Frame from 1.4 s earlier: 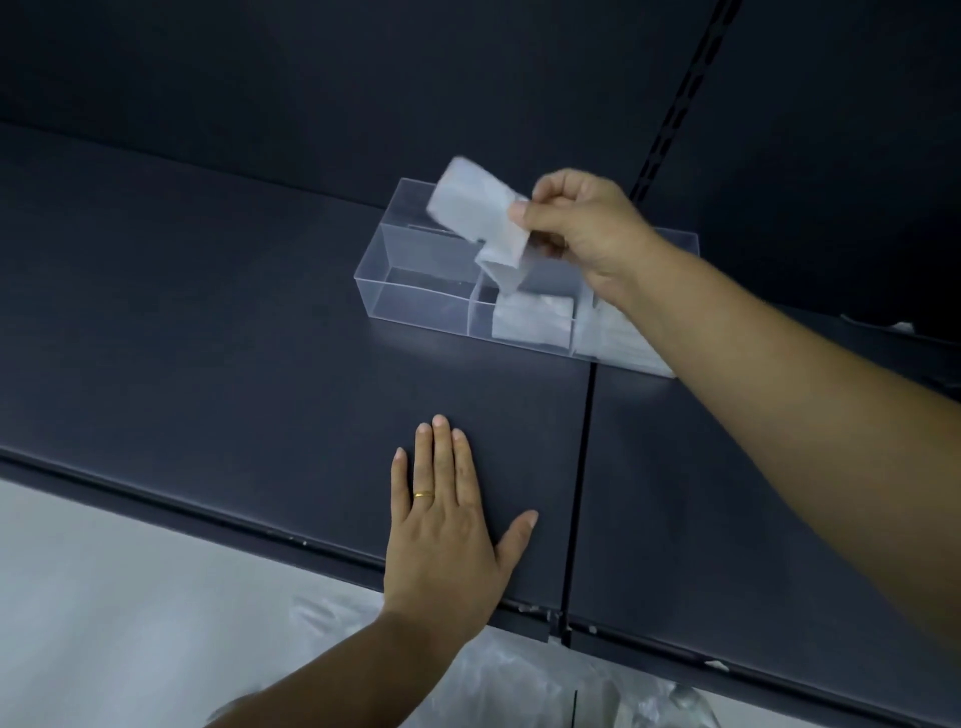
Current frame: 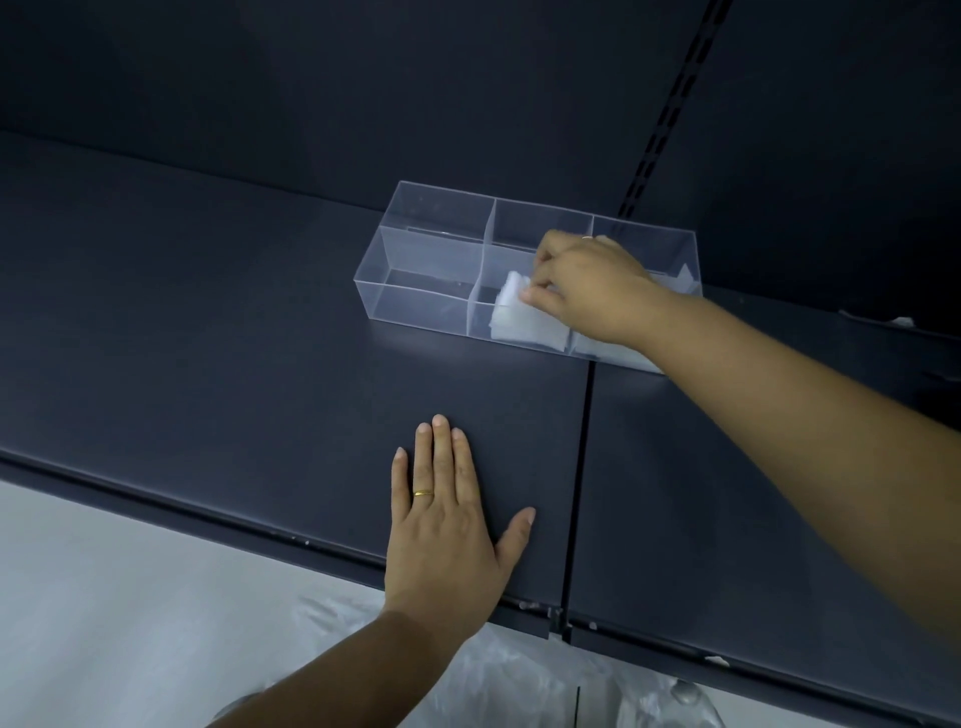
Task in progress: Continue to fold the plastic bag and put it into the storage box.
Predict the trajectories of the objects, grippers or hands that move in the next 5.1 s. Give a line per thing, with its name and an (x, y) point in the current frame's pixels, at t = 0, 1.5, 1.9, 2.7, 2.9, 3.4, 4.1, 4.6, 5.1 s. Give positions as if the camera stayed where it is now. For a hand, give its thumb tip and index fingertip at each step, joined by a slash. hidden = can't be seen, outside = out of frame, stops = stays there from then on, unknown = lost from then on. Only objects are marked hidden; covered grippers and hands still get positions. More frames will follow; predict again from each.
translucent plastic bag with handles: hidden (426, 644) (464, 601) (515, 575) (517, 587) (518, 585) (475, 539) (463, 511) (494, 482)
left hand: (521, 503)/(449, 441) (426, 619)/(472, 574) (457, 511)/(466, 550) (425, 479)/(388, 427) (474, 508)/(473, 475) (514, 431)/(510, 434) (403, 402)/(408, 419) (361, 378)/(359, 390) (384, 360)/(390, 367)
right hand: (523, 283)/(541, 305) (569, 504)/(575, 541) (537, 546)/(552, 488) (637, 428)/(642, 438) (628, 430)/(630, 437) (570, 414)/(578, 426) (583, 522)/(588, 415) (680, 462)/(701, 491) (720, 382)/(724, 363)

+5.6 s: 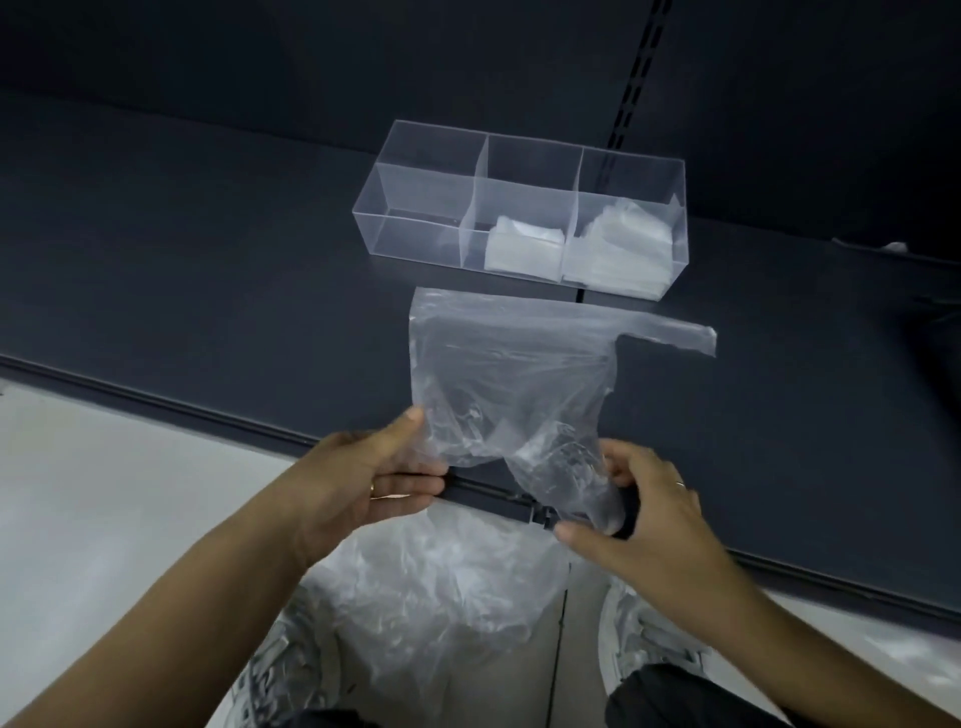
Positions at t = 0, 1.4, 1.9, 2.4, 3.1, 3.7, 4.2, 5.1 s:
translucent plastic bag with handles: (510, 390) (537, 411) (531, 409) (526, 414) (531, 411) (508, 415) (502, 383) (507, 389)
left hand: (425, 410)/(439, 446) (377, 468)/(388, 509) (476, 434)/(452, 368) (492, 373)/(464, 309) (448, 533)/(461, 473) (386, 433)/(415, 429) (395, 341)/(382, 352) (475, 436)/(439, 364)
right hand: (553, 534)/(576, 463) (784, 464)/(788, 431) (511, 414)/(532, 350) (517, 370)/(527, 312) (461, 582)/(463, 465) (710, 455)/(705, 462) (660, 348)/(676, 369) (556, 383)/(568, 327)

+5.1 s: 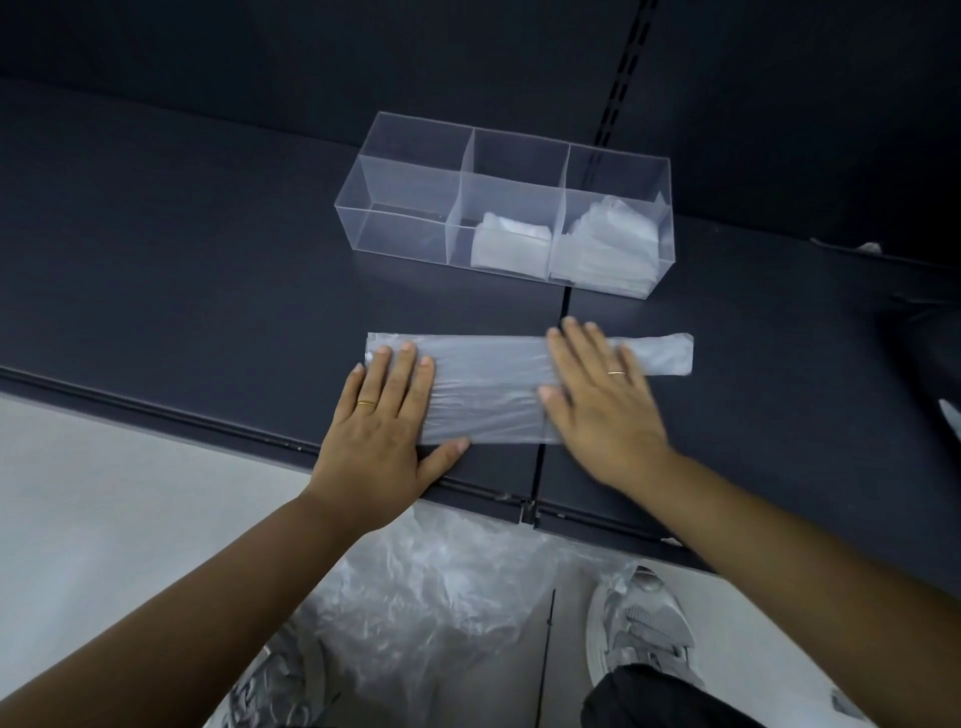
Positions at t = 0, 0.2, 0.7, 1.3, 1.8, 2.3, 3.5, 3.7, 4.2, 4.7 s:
translucent plastic bag with handles: (495, 387) (496, 389) (491, 385) (502, 379) (496, 375) (515, 368) (556, 422) (571, 439) (514, 407) (511, 406)
left hand: (463, 436)/(425, 363) (463, 440)/(418, 351) (507, 472)/(496, 384) (474, 401)/(487, 387) (363, 351)/(376, 346) (481, 446)/(456, 379) (620, 532)/(608, 408) (664, 496)/(673, 438) (499, 375)/(508, 383) (558, 451)/(546, 396)
right hand: (544, 382)/(556, 325) (626, 371)/(649, 318) (580, 432)/(582, 443) (551, 412)/(543, 402) (561, 351)/(571, 373) (463, 397)/(454, 341) (693, 490)/(685, 470) (693, 468)/(687, 451) (566, 443)/(566, 435) (568, 438)/(571, 433)

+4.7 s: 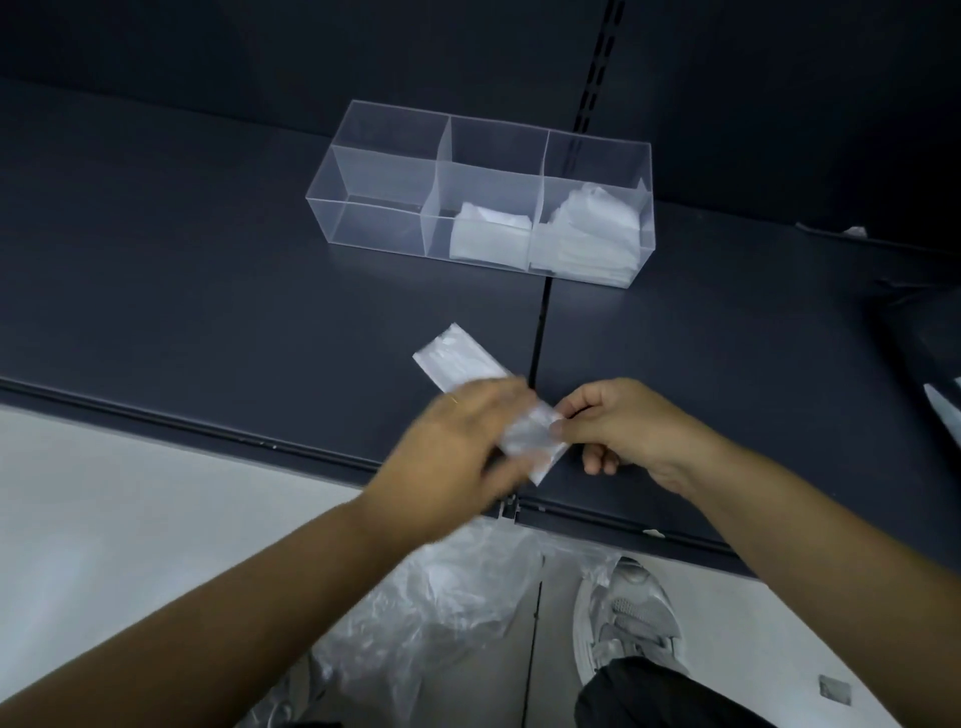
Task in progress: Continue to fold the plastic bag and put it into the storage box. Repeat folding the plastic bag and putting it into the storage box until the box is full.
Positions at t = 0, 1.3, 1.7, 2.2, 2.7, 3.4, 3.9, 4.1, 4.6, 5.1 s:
translucent plastic bag with handles: (490, 399) (487, 381) (484, 378) (473, 382) (459, 373) (488, 223) (479, 226) stops
left hand: (535, 445)/(524, 389) (483, 398)/(467, 341) (486, 409)/(453, 334) (490, 423)/(419, 352) (460, 362)/(443, 369) (426, 420)/(424, 413) (423, 430)/(424, 398) (404, 452)/(404, 402) (390, 473)/(384, 410) (381, 457)/(423, 446)
right hand: (548, 431)/(551, 425) (503, 373)/(506, 380) (519, 383)/(534, 373) (493, 389)/(498, 379) (473, 347)/(478, 342) (538, 188)/(517, 163) (424, 214)/(444, 219) (395, 576)/(387, 547) (477, 628)/(457, 571) (430, 627)/(466, 619)

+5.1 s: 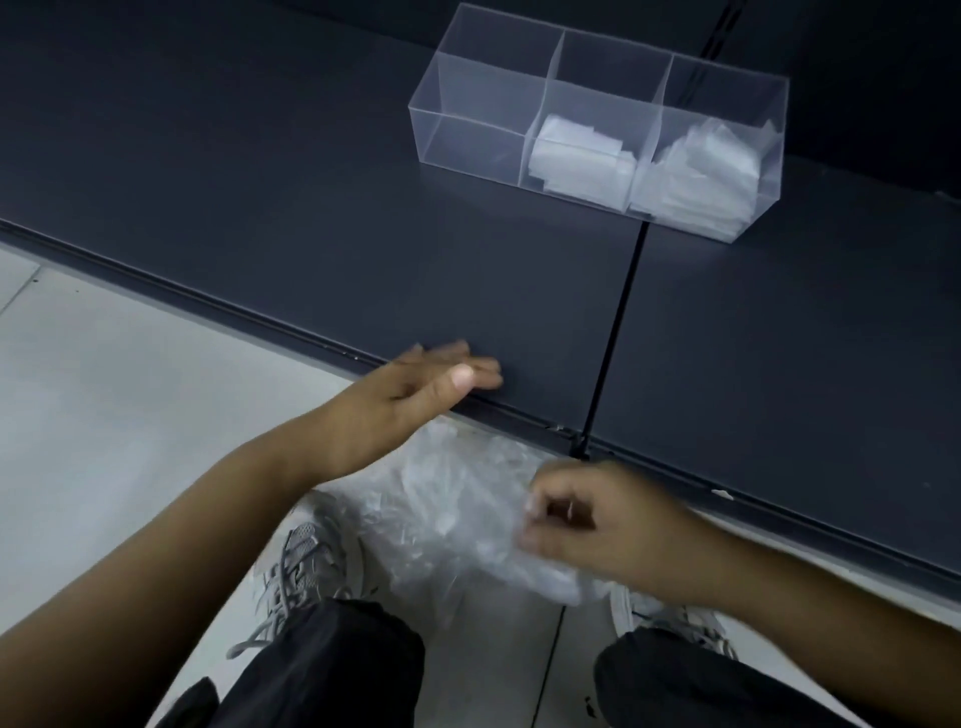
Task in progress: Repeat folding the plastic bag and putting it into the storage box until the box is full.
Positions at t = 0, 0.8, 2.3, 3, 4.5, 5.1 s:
translucent plastic bag with handles: (495, 510) (560, 365) (595, 376) (590, 400) (512, 307) (479, 302)
left hand: (482, 372)/(507, 374) (577, 438)/(562, 312) (456, 294)/(490, 318) (600, 294)/(579, 255) (418, 210)/(424, 229) (405, 372)/(412, 387)
right hand: (507, 539)/(539, 538) (649, 358)/(639, 309) (745, 253)/(679, 287) (607, 247)/(615, 278) (782, 224)/(798, 203) (531, 339)/(552, 285)

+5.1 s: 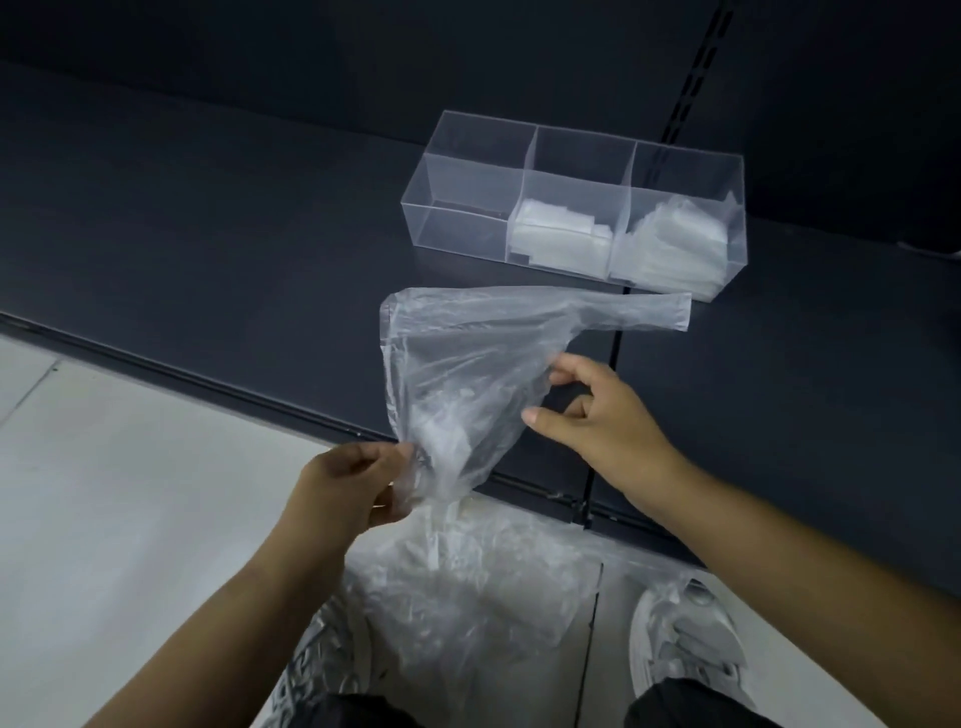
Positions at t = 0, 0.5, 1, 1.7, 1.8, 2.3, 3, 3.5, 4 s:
translucent plastic bag with handles: (473, 375) (480, 359) (505, 368) (520, 366) (527, 368) (527, 379) (547, 398) (551, 399) (573, 405)
left hand: (405, 448)/(413, 461) (453, 426)/(462, 419) (417, 419)/(408, 413) (395, 452)/(386, 441) (401, 457)/(392, 445) (412, 449)/(414, 451) (415, 450)/(414, 458) (416, 452)/(416, 459) (471, 486)/(470, 504)
right hand: (525, 408)/(542, 354) (455, 422)/(469, 365) (722, 390)/(714, 430) (729, 410)/(747, 421) (738, 421)/(756, 431) (772, 469)/(740, 420) (789, 478)/(742, 502) (743, 467)/(795, 475) (791, 463)/(818, 449)

